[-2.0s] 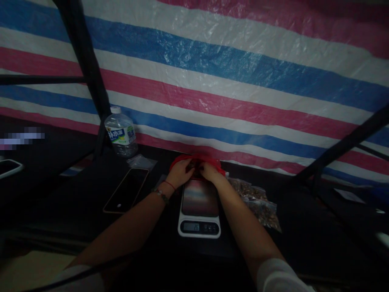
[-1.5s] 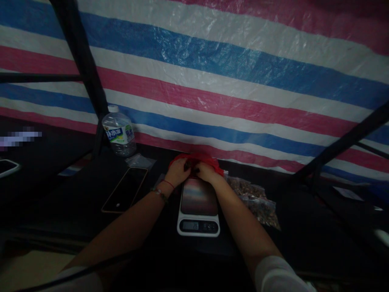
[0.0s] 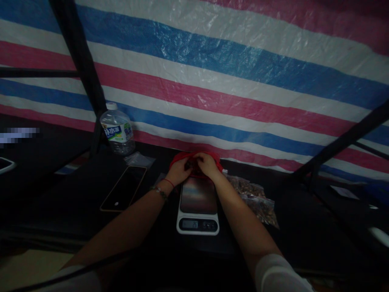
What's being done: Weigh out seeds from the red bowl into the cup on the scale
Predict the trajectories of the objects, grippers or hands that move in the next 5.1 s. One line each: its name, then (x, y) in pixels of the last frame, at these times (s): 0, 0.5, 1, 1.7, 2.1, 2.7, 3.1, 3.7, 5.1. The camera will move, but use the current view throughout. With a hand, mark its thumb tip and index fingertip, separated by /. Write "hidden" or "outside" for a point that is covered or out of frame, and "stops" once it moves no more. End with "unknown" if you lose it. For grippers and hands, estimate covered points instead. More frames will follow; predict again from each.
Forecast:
small clear plastic bag: (188, 165) (189, 166) (189, 166) (189, 166) (189, 167) (192, 170) (201, 187) (203, 191) (203, 191)
small clear plastic bag: hidden hidden hidden hidden hidden hidden hidden (174, 186) (192, 167)
left hand: (191, 169)/(194, 158) (191, 169)/(195, 160) (191, 170)/(195, 161) (193, 169)/(195, 161) (192, 170)/(195, 163) (195, 175)/(199, 167) (200, 197)/(211, 177) (172, 196)/(182, 180) (197, 175)/(196, 159)
right hand: (200, 161)/(192, 158) (200, 173)/(198, 167) (202, 164)/(198, 164) (196, 161)/(190, 159) (196, 164)/(190, 164) (203, 160)/(194, 158) (206, 166)/(194, 163) (202, 168)/(196, 167) (201, 170)/(199, 168)

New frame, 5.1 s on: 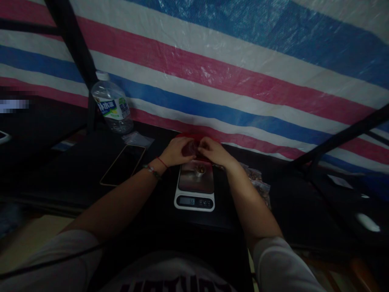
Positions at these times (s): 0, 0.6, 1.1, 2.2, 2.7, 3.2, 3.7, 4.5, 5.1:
small clear plastic bag: (201, 172) (204, 158) (198, 148) hidden hidden hidden hidden hidden hidden
small clear plastic bag: (190, 148) (187, 147) (187, 151) (173, 136) (174, 135) (174, 133) (175, 131) (188, 159) (190, 148)
left hand: (195, 157)/(195, 141) (193, 154)/(192, 141) (195, 158)/(195, 143) (178, 141)/(175, 136) (182, 136)/(179, 140) (185, 144)/(181, 145) (184, 136)/(182, 125) (191, 173)/(199, 157) (193, 154)/(195, 145)
right hand: (199, 152)/(198, 149) (203, 166)/(197, 159) (199, 153)/(196, 143) (201, 158)/(202, 151) (218, 140)/(215, 138) (215, 142)/(214, 140) (203, 149)/(197, 150) (197, 154)/(194, 155) (199, 151)/(195, 151)

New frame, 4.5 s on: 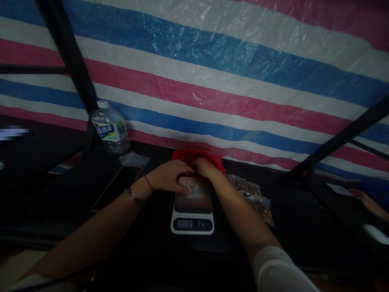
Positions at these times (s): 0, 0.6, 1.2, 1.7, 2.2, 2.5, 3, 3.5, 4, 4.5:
small clear plastic bag: (184, 178) (187, 165) (187, 166) (186, 165) (186, 164) (185, 164) (184, 164) (183, 163) (184, 164) (187, 166)
left hand: (188, 193)/(195, 176) (190, 172)/(192, 162) (192, 170)/(190, 165) (190, 167)/(189, 162) (189, 167)/(186, 164) (188, 166)/(186, 163) (188, 166)/(185, 163) (186, 164)/(184, 162) (187, 164)/(185, 162) (189, 169)/(188, 166)
right hand: (194, 170)/(191, 171) (196, 168)/(192, 167) (190, 164)/(185, 160) (201, 161)/(193, 159) (199, 167)/(192, 166) (198, 171)/(195, 171) (195, 185)/(192, 185) (192, 171)/(187, 168) (194, 171)/(190, 172) (194, 161)/(190, 159)

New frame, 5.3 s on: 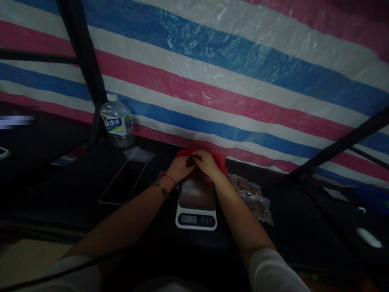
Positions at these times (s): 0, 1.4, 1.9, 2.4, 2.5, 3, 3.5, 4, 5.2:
right hand: (196, 158)/(189, 155) (199, 161)/(196, 161) (195, 160)/(191, 158) (196, 169)/(192, 166) (196, 168)/(192, 166) (198, 167)/(193, 167) (196, 165)/(194, 164) (198, 156)/(194, 154) (196, 165)/(192, 165)

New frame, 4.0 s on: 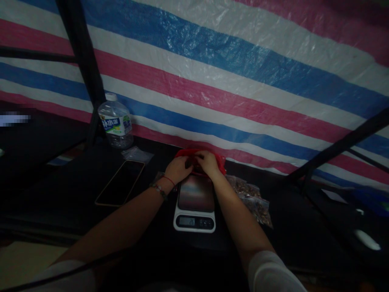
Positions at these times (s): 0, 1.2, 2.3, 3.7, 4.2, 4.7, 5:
small clear plastic bag: (189, 163) (189, 164) (189, 164) (189, 163) (199, 187) (201, 191) (201, 191)
left hand: (192, 165)/(191, 163) (192, 165)/(189, 163) (193, 167)/(187, 165) (193, 166)/(190, 159) (201, 195)/(207, 188) (169, 191)/(178, 175) (174, 190)/(178, 178)
right hand: (197, 157)/(193, 156) (195, 166)/(191, 166) (197, 164)/(192, 163) (198, 165)/(196, 165) (199, 165)/(196, 165) (201, 162)/(194, 161) (203, 161)/(194, 159)

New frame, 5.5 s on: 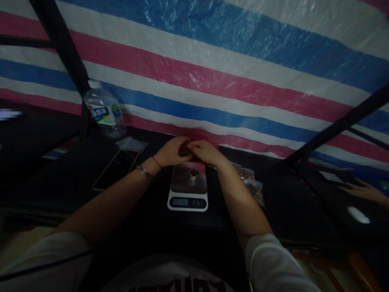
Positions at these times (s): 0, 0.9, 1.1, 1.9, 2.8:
small clear plastic bag: (185, 149) (177, 149) stops
left hand: (192, 157)/(191, 145) (183, 153)/(182, 145) (184, 154)/(182, 146) stops
right hand: (188, 147)/(186, 154) (195, 154)/(191, 155) stops

